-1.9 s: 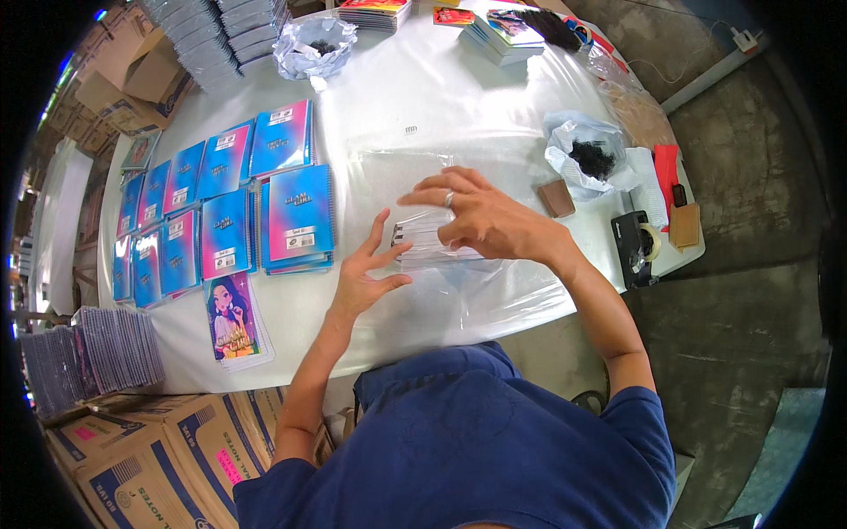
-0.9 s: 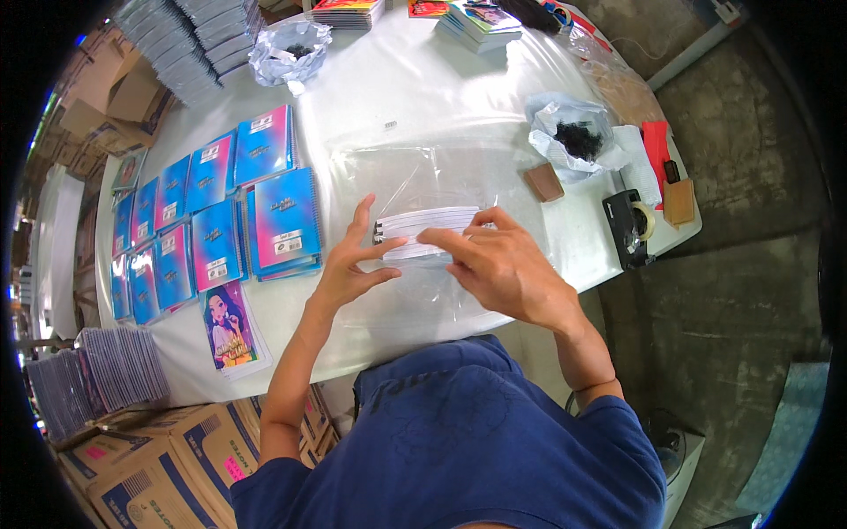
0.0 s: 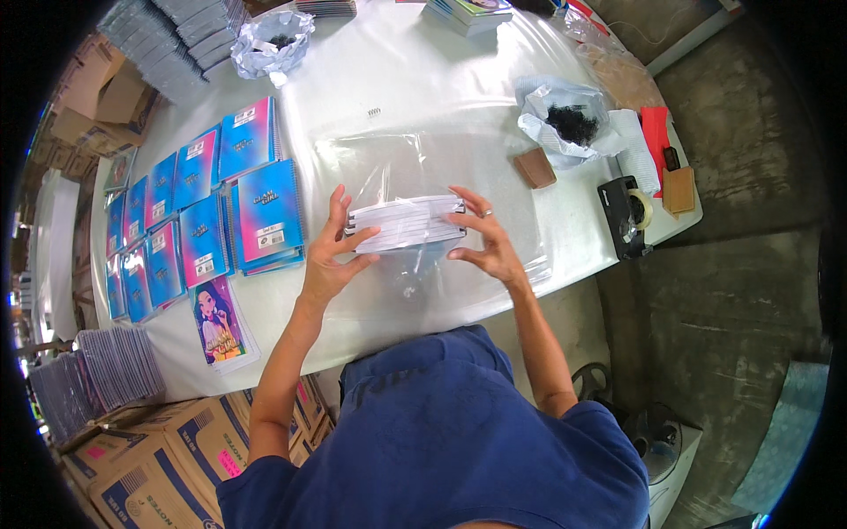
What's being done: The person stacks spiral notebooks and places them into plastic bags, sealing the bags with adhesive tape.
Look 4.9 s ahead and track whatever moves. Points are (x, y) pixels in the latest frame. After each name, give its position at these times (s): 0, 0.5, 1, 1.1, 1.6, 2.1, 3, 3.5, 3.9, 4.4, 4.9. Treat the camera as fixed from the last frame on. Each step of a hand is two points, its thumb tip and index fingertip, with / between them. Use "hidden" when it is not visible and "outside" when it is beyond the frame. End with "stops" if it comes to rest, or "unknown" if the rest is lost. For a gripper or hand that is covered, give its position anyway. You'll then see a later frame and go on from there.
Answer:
plastic-wrapped bundle of spiral notebooks: (406, 224) (400, 220) (401, 220) (402, 221) (410, 223) (411, 220) (409, 229) (420, 227) (426, 228) (403, 220) (357, 220)
left hand: (376, 262)/(377, 229) (382, 259)/(383, 225) (377, 242)/(379, 213) (375, 216)/(379, 186) (366, 266)/(362, 230) (382, 231)/(389, 205) (383, 222)/(397, 205) (373, 252)/(408, 216) (377, 248)/(407, 222) (388, 246)/(405, 180) (365, 247)/(379, 175)
right hand: (454, 260)/(453, 220) (415, 263)/(413, 236) (430, 250)/(430, 227) (429, 248)/(428, 226) (433, 252)/(433, 228) (430, 221)/(433, 212) (430, 214)/(412, 202) (452, 234)/(447, 226) (409, 260)/(404, 271) (420, 257)/(417, 260) (639, 237)/(634, 239)

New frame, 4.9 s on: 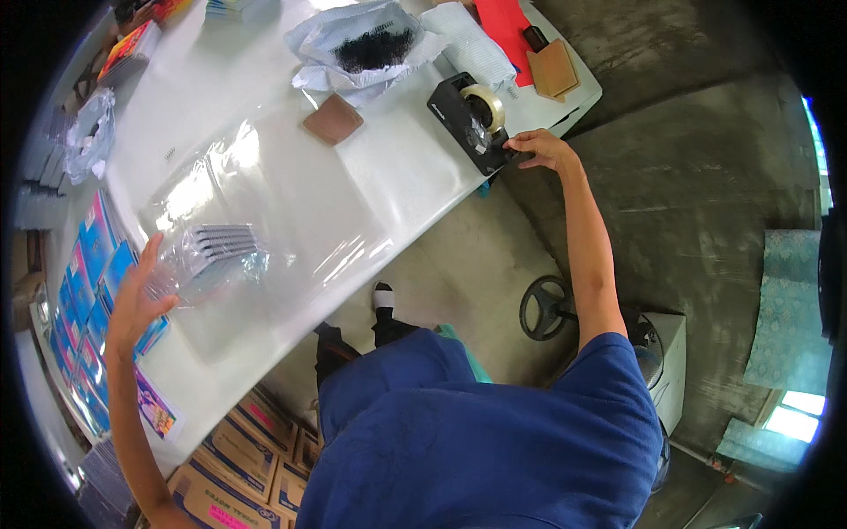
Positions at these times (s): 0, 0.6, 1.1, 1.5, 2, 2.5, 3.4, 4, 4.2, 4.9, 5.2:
plastic-wrapped bundle of spiral notebooks: (205, 258) (189, 264) (218, 276) (237, 316) (87, 455) (103, 503) stops
blue and pink spiral notebook: (86, 411) (86, 411) (86, 411) (86, 411) (86, 411) (86, 411) (93, 403) (95, 405) (93, 403) (74, 349) (70, 323)
left hand: (173, 308)/(158, 236) (184, 293)/(163, 230) (199, 303)/(173, 246) (205, 356)/(233, 333) (173, 459)/(171, 447) (173, 444)/(157, 442) (86, 373)/(85, 389) (91, 385)/(86, 388) (90, 384)/(84, 383) (88, 377)/(73, 364) (76, 360)/(62, 346)
right hand: (510, 140)/(508, 143) (384, 208)/(385, 215) (249, 279)/(255, 283) (261, 281)/(270, 277) (82, 429)/(84, 423) (97, 497)/(100, 484) (159, 349)/(164, 348) (136, 349)/(135, 346) (141, 355)/(138, 353) (67, 307)/(74, 337) (77, 289)/(82, 312)

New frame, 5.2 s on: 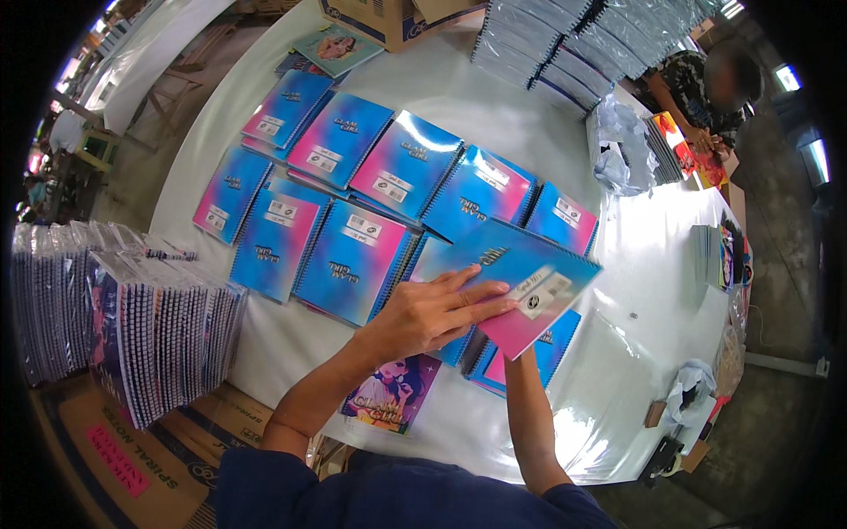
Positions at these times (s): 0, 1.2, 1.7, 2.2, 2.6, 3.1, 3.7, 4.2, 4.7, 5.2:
blue and pink spiral notebook: (513, 284) (488, 310) hidden hidden hidden hidden hidden hidden hidden hidden
blue and pink spiral notebook: (286, 108) (288, 103) (473, 307) (511, 333) (510, 333) hidden hidden hidden hidden hidden
blue and pink spiral notebook: (278, 239) (278, 239) (278, 239) (279, 230) (402, 233) (522, 334) (521, 330) (519, 345) hidden hidden
blue and pink spiral notebook: (340, 139) (340, 139) (340, 139) (340, 139) (340, 139) (340, 139) (339, 133) (519, 294) (528, 350) (526, 351)
left hand: (469, 323)/(505, 304) (304, 112)/(309, 89) (428, 308)/(453, 317) (306, 235)/(281, 209) (340, 245)/(360, 197) (471, 345)/(495, 361) (363, 157)/(341, 138) (461, 266)/(495, 267) (394, 269)/(377, 235) (380, 273)/(375, 235)
right hand: (536, 261)/(488, 256) (512, 349)/(517, 322) (517, 323)/(518, 312) (532, 353)/(536, 332) (531, 347)/(534, 328) (535, 335)/(534, 326) (529, 346)/(534, 333) (566, 332)/(538, 327) (534, 356)/(537, 337) (533, 353)/(538, 334)

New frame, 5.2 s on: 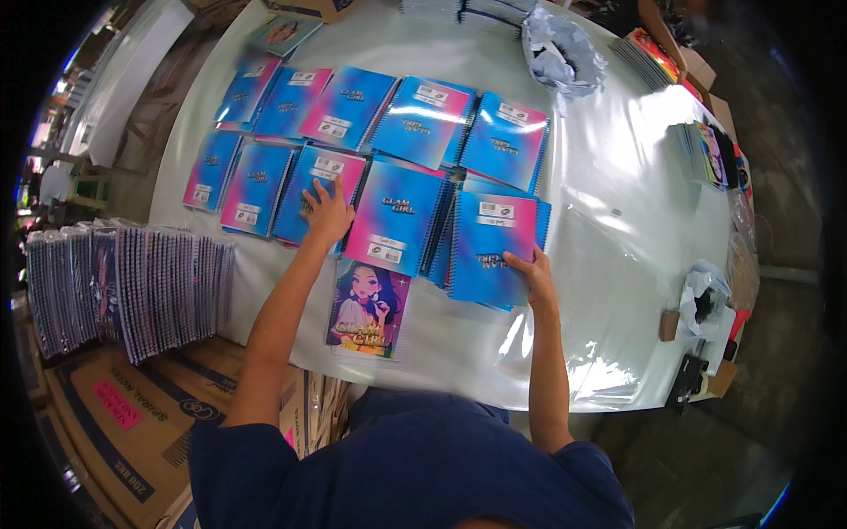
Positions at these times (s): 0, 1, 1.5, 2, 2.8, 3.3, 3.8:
blue and pink spiral notebook: (318, 196) (497, 254) (495, 256) hidden hidden hidden hidden
blue and pink spiral notebook: (348, 107) (348, 107) (354, 105) (501, 250) (503, 253) (506, 255) hidden
blue and pink spiral notebook: (421, 122) (421, 122) (421, 122) (421, 122) (431, 115) (556, 92) (567, 301)
left hand: (348, 209)/(339, 176) (456, 247)/(501, 264) (371, 113)/(364, 93) (442, 244)/(468, 259) (432, 137)/(447, 101) (455, 116)/(531, 63) (526, 237)/(579, 256)
right hand: (505, 255)/(511, 239) (516, 254)/(510, 246) (504, 262)/(508, 248) (537, 254)/(511, 244) (514, 259)/(515, 244) (515, 258)/(516, 243) (531, 244)/(518, 238)

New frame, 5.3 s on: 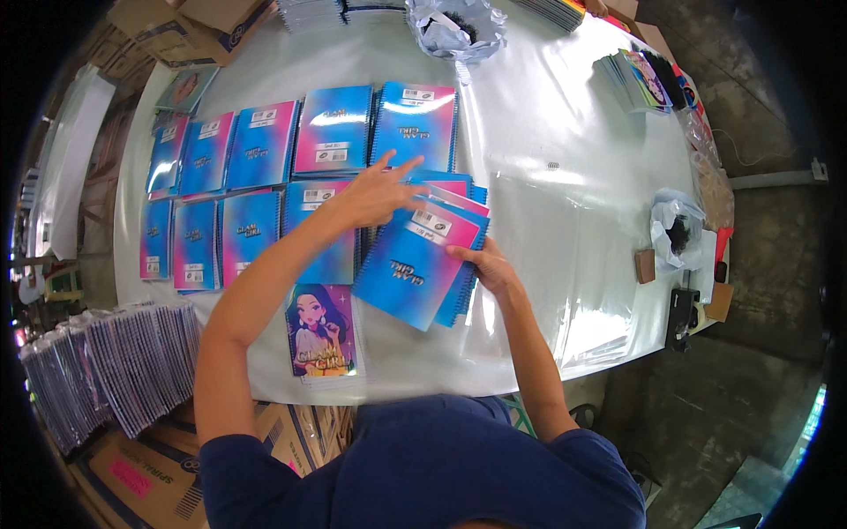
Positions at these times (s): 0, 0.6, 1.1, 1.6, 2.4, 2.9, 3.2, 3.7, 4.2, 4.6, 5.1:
blue and pink spiral notebook: (417, 262) (416, 264) (414, 268) (399, 294) (527, 352) hidden hidden hidden hidden hidden hidden
blue and pink spiral notebook: (413, 126) (423, 116) (505, 272) (444, 243) (568, 299) hidden hidden hidden hidden hidden hidden
blue and pink spiral notebook: hidden hidden hidden hidden (439, 229) (549, 299) (561, 320) (575, 322) (564, 308) stops
left hand: (398, 192)/(434, 193) (450, 112)/(438, 80) (426, 269)/(486, 267) (396, 235)/(436, 231) (473, 238)/(472, 202) (511, 302)/(547, 305) (543, 315)/(501, 256) (563, 326)/(548, 266) (532, 320)/(523, 270) (535, 310)/(525, 258) (527, 306)/(525, 259)
right hand: (451, 247)/(451, 228) (449, 253)/(450, 230) (465, 258)/(458, 241) (514, 232)/(464, 230) (576, 317)/(574, 297) (575, 298)/(561, 289) (581, 332)/(582, 294) (584, 335)/(602, 281) (573, 321)/(597, 272) stops

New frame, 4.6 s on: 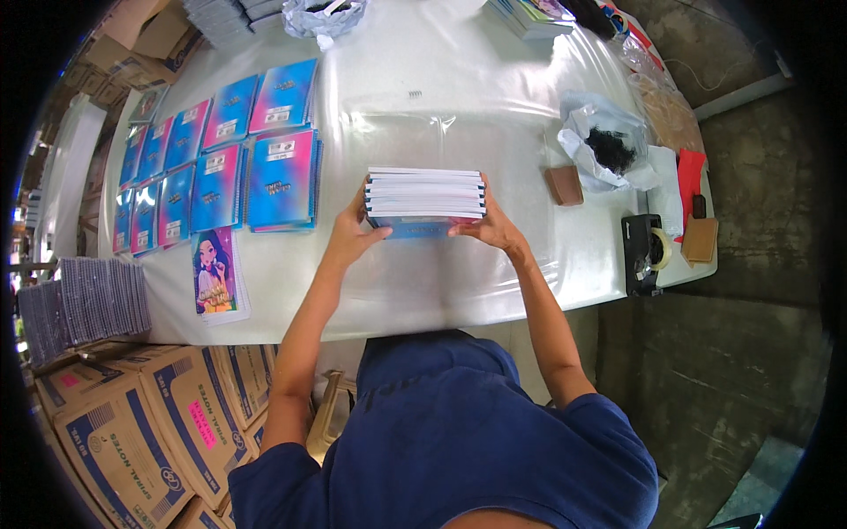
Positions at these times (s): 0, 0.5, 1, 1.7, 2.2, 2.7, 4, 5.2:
blue and pink spiral notebook: (423, 220) (426, 219) (424, 235) (435, 197) stops
clear plastic wrapping sheet: (447, 198) (447, 198) (447, 198) (447, 198) (447, 198) (448, 221) (466, 211) (440, 209)
left hand: (391, 232)/(371, 179) (387, 231)/(376, 181) (380, 247)/(377, 210) (399, 181)/(402, 186) (386, 184)/(379, 172) (365, 193)/(358, 173) (427, 205)/(405, 165) (428, 206)/(391, 170)
right hand: (443, 239)/(465, 178) (448, 237)/(460, 181) (444, 244)/(460, 192) (453, 184)/(460, 186) (531, 220)/(555, 232) (549, 239)/(559, 236) (535, 245)/(543, 222) (443, 260)/(429, 249)

